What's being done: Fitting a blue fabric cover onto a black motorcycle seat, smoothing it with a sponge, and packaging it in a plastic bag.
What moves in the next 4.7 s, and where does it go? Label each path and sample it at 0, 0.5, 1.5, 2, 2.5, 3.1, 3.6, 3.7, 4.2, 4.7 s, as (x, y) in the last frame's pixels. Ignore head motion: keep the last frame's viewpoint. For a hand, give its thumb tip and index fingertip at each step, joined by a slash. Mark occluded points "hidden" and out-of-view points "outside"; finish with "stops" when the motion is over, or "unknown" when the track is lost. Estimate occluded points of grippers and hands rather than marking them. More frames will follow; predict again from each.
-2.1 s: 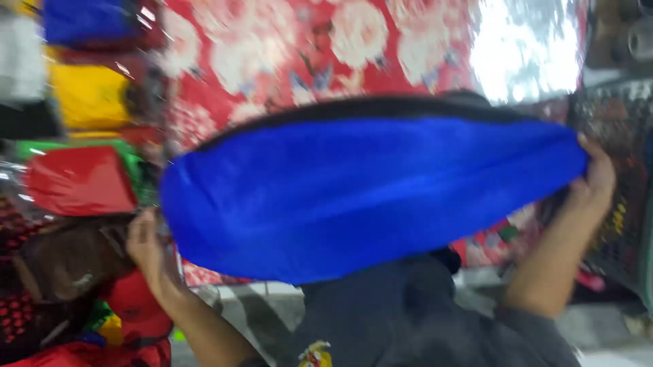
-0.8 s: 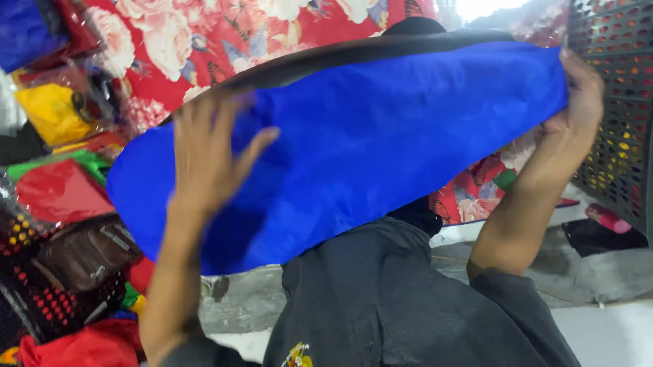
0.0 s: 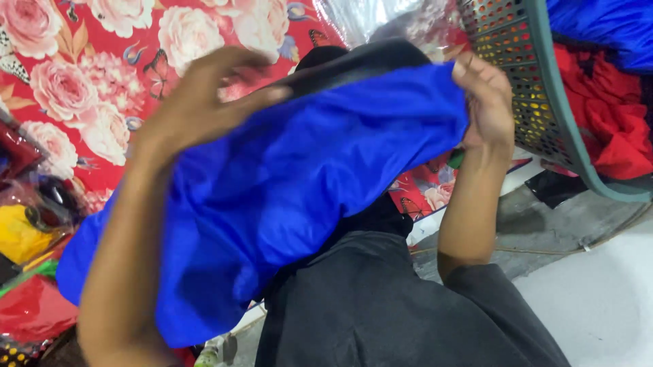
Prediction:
blue fabric seat cover: (281, 194) (332, 172) (327, 152) (310, 162) (317, 158) (319, 144) (304, 157) (301, 152) (285, 159) (274, 159)
black motorcycle seat: (352, 67) (282, 90) hidden hidden hidden hidden hidden hidden hidden hidden
left hand: (279, 98)/(265, 66) (518, 69)/(494, 90) outside (395, 23)/(395, 24) (387, 34)/(371, 48) (358, 8)/(327, 45) (261, 60)/(251, 70) (250, 47)/(240, 57) (199, 131)/(164, 141) (173, 112)/(159, 124)
right hand: (455, 73)/(451, 65) (475, 98)/(467, 89) (444, 89)/(436, 86) (423, 109)/(417, 103) (423, 118)/(417, 116) (450, 112)/(425, 121) (456, 111)/(437, 101) (457, 109)/(438, 101) (454, 118)/(438, 112) (496, 131)/(502, 125)

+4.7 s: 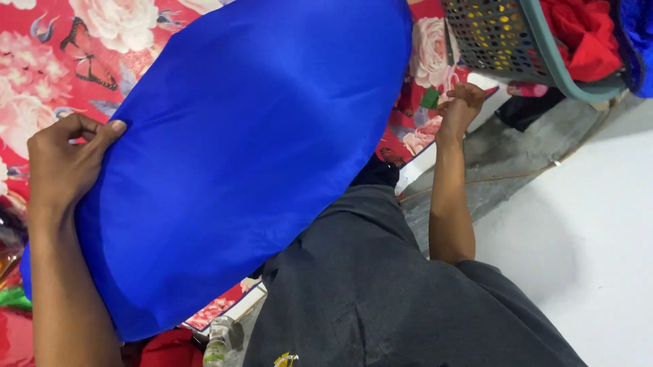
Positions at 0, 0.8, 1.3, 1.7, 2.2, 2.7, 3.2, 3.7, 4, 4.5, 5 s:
blue fabric seat cover: (240, 158) (239, 155) (240, 156) (242, 148) (243, 153) (246, 166) (224, 192) (220, 194) (216, 192) (219, 195) (219, 199)
yellow sponge: hidden hidden hidden hidden (408, 10) (442, 31) (327, 46) (228, 95) (227, 89) outside (264, 30)
left hand: (116, 125)/(104, 141) (117, 135)/(107, 136) (117, 139)/(112, 139) (118, 139)/(110, 139) (121, 139)/(115, 139) (133, 148)/(132, 154) (124, 156)/(121, 163) (135, 153)/(129, 158) stops
right hand: (460, 92)/(464, 85) (468, 110)/(471, 99) (392, 122)/(395, 108) (373, 109)/(369, 94) (405, 60)/(408, 42) (442, 53)/(449, 36) (354, 60)/(349, 49) (250, 107)/(225, 94) (247, 99)/(235, 89) outside (274, 22)/(269, 20)

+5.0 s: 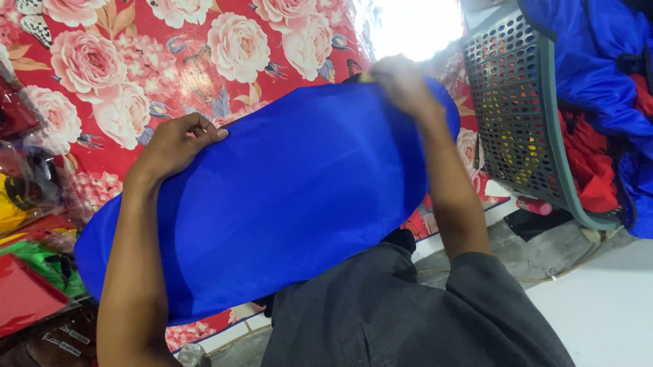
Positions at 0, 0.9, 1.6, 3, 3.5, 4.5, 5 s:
blue fabric seat cover: (276, 199) (280, 195) (289, 190) (281, 190) (279, 193) (271, 202) (269, 204)
yellow sponge: (366, 77) (468, 93) (485, 110) (458, 174) (477, 160) (441, 80) (300, 99)
left hand: (222, 135)/(214, 139) (224, 134)/(216, 140) (223, 136)/(215, 142) (219, 133)/(209, 139) (221, 132)/(210, 138) (224, 135)/(213, 134) (206, 145)/(200, 150)
right hand: (378, 75)/(372, 72) (478, 101)/(477, 87) (485, 120)/(491, 112) (450, 180)/(462, 179) (472, 165)/(482, 159) (447, 87)/(445, 87) (311, 109)/(311, 95)

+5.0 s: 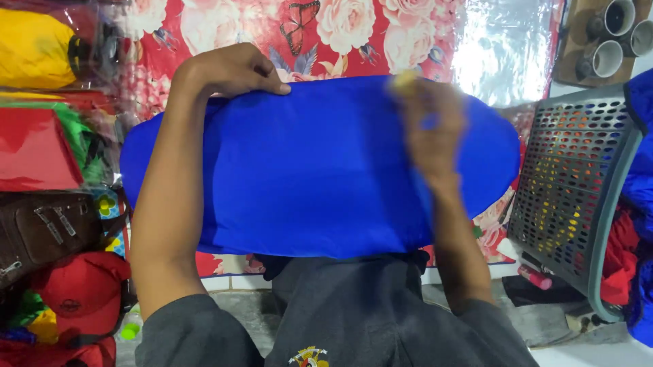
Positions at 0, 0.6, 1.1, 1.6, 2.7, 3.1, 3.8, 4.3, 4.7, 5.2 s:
blue fabric seat cover: (316, 171) (301, 171) (307, 171) (312, 166) (319, 166) (319, 162) (317, 163) (324, 162) (319, 163) (327, 163)
yellow sponge: (403, 83) (377, 59) (388, 73) (354, 92) (445, 115) (423, 148) (464, 183) (406, 206) (419, 208) (474, 188)
left hand: (284, 90)/(271, 93) (265, 92)/(268, 87) (269, 90)/(266, 89) (268, 87)/(263, 93) (265, 90)/(263, 93) (264, 91)/(261, 94) (266, 87)/(263, 88) (266, 85)/(264, 88) (267, 87)/(264, 90) (275, 83)/(279, 77)
right hand: (406, 96)/(418, 83) (384, 61)/(376, 55) (397, 77)/(389, 71) (370, 105)/(359, 88) (432, 137)/(438, 136) (426, 165)/(428, 152) (456, 196)/(464, 192) (412, 220)/(413, 216) (419, 220)/(429, 220) (476, 200)/(484, 193)

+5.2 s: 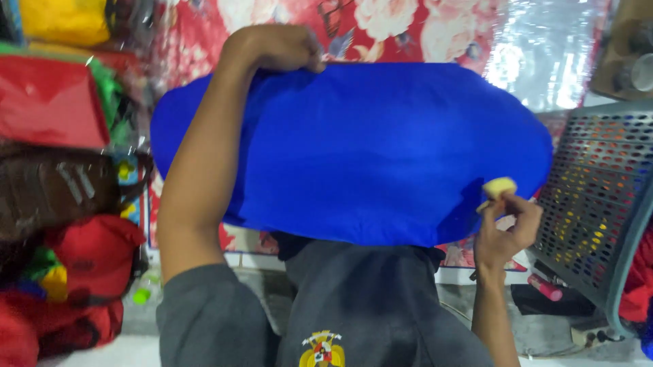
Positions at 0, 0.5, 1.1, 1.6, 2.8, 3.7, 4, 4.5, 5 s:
blue fabric seat cover: (352, 153) (326, 140) (315, 137) (319, 145) (297, 154) (288, 163) (305, 148) (297, 145) (318, 139)
yellow sponge: (498, 190) (217, 210) (337, 241) (233, 160) (228, 86) (237, 188) (231, 200) (137, 272) (126, 251)
left hand: (311, 68)/(314, 63) (139, 66)/(124, 67) (174, 197)/(169, 195) (175, 208)/(173, 203) (171, 221)/(175, 208) (195, 238)/(194, 239) (194, 229)/(204, 224) (194, 226)/(201, 217) (219, 215)/(228, 210)
right hand: (499, 202)/(507, 195) (228, 200)/(218, 202) (340, 236)/(344, 237) (249, 159)/(237, 157) (247, 92)/(230, 81) (248, 194)/(240, 183) (245, 204)/(233, 196) (145, 269)/(151, 275) (236, 263)/(241, 265)

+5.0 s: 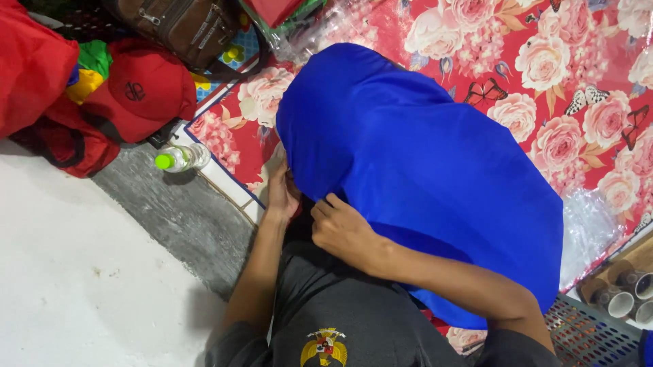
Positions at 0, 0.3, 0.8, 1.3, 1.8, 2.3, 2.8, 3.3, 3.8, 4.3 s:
blue fabric seat cover: (418, 178) (426, 175) (428, 181) (418, 184) (412, 188) (429, 180) (446, 196) (449, 211) (440, 209) (446, 204)
black motorcycle seat: hidden hidden hidden hidden hidden (433, 76) (444, 88) hidden hidden hidden
yellow sponge: (278, 131) (273, 116) (295, 128) (277, 84) (381, 0) (538, 100) (562, 152) (527, 132) (507, 136) (490, 74)
left hand: (284, 157)/(292, 159) (281, 164)/(291, 156) (278, 158)/(292, 158) (284, 162)/(293, 161) (285, 168)/(290, 178) (396, 29)/(394, 22) (409, 73)/(412, 64) (419, 71)/(419, 69) (406, 81)/(411, 74) (410, 57)/(405, 57)
right hand: (320, 217)/(321, 222) (278, 128)/(279, 130) (309, 129)/(306, 136) (293, 94)/(284, 91) (392, 19)/(384, 5) (541, 119)/(555, 107) (560, 170)/(578, 162) (525, 151)/(541, 137) (507, 153)/(519, 138) (492, 93)/(505, 75)

